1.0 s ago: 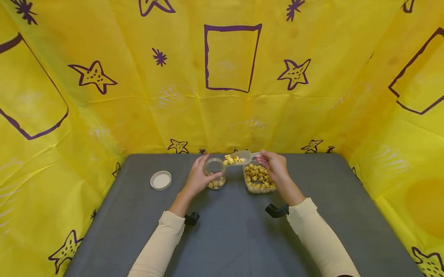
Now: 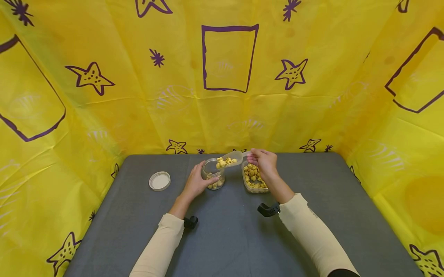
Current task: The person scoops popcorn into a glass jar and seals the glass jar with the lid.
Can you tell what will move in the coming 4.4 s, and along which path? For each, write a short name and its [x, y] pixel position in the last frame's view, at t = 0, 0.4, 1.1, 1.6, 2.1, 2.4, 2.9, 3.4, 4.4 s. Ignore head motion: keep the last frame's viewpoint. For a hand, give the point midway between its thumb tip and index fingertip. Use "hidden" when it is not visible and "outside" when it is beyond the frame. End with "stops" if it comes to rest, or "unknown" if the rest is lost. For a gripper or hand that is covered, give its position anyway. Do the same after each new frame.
translucent plastic scoop: [233, 158] [231, 158] [225, 159] stops
right hand: [249, 149] [245, 148] [235, 146] [227, 147] [228, 145] [228, 145] [230, 146] [220, 150] [228, 144]

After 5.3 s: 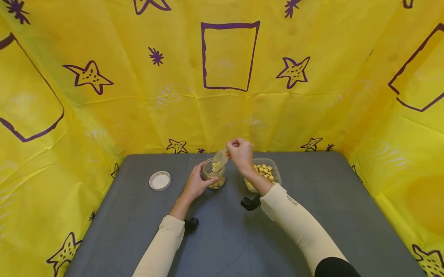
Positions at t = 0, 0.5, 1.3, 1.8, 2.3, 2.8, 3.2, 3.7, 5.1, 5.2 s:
translucent plastic scoop: [221, 158] [222, 159] [231, 156] [238, 154] [247, 154] [255, 155] [260, 157] [268, 161] [274, 172] [273, 172]
left hand: [209, 171] [209, 171] [209, 171] [208, 167] [210, 161] [218, 158] [225, 158] [240, 168] [246, 182] [246, 182]
right hand: [225, 144] [227, 144] [243, 141] [252, 139] [263, 139] [271, 142] [278, 144] [284, 149] [282, 157] [281, 158]

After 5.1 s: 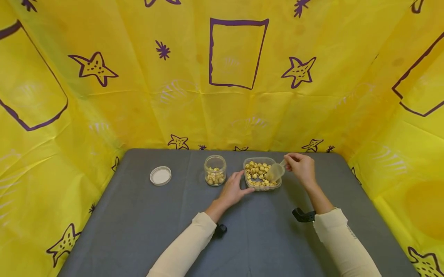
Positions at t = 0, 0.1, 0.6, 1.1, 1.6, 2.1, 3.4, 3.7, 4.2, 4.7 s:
translucent plastic scoop: [276, 171] [275, 171] [272, 175] [268, 179] [267, 178] [267, 176] [268, 176] [271, 175] [272, 172] [273, 171]
right hand: [284, 156] [283, 157] [285, 165] [281, 173] [281, 173] [282, 171] [284, 173] [288, 172] [289, 169] [290, 168]

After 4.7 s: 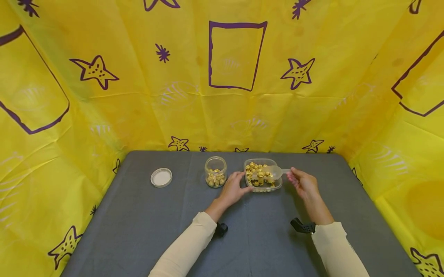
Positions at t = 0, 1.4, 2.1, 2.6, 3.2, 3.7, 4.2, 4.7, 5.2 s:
translucent plastic scoop: [273, 172] [269, 160] [260, 154] [250, 150] [239, 153] [235, 155] [234, 156] [230, 155] [230, 156]
left hand: [248, 181] [241, 165] [229, 160] [218, 160] [212, 164] [210, 168] stops
right hand: [290, 169] [287, 155] [279, 147] [269, 143] [256, 145] [252, 145] [249, 144] [238, 141] [242, 141]

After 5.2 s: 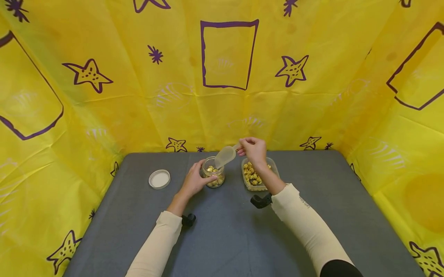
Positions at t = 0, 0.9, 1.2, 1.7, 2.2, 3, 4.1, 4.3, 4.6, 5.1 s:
translucent plastic scoop: [226, 155] [236, 151] [244, 150] [255, 152] [263, 156] [270, 161] [273, 162] [270, 164] [266, 168] [264, 174]
left hand: [208, 169] [208, 166] [209, 162] [215, 160] [225, 160] [242, 170] [244, 176] stops
right hand: [238, 140] [252, 137] [261, 137] [273, 140] [282, 145] [288, 151] [284, 154] [280, 156] [279, 162] [277, 169]

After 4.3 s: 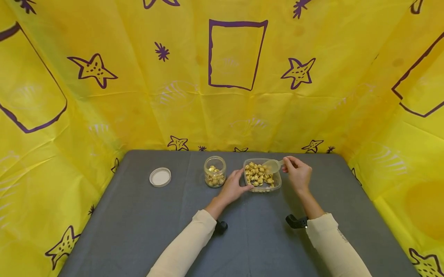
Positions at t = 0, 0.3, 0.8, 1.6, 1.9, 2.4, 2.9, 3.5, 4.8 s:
translucent plastic scoop: [273, 166] [268, 169] [267, 176] [264, 172] [265, 171] [268, 170] [271, 168] [272, 166] [266, 156]
left hand: [247, 177] [247, 179] [247, 178] [247, 178] [247, 178] [248, 179] [248, 178] [247, 176] [240, 164]
right hand: [283, 158] [281, 163] [280, 171] [277, 168] [281, 169] [285, 168] [288, 166] [290, 163] [283, 152]

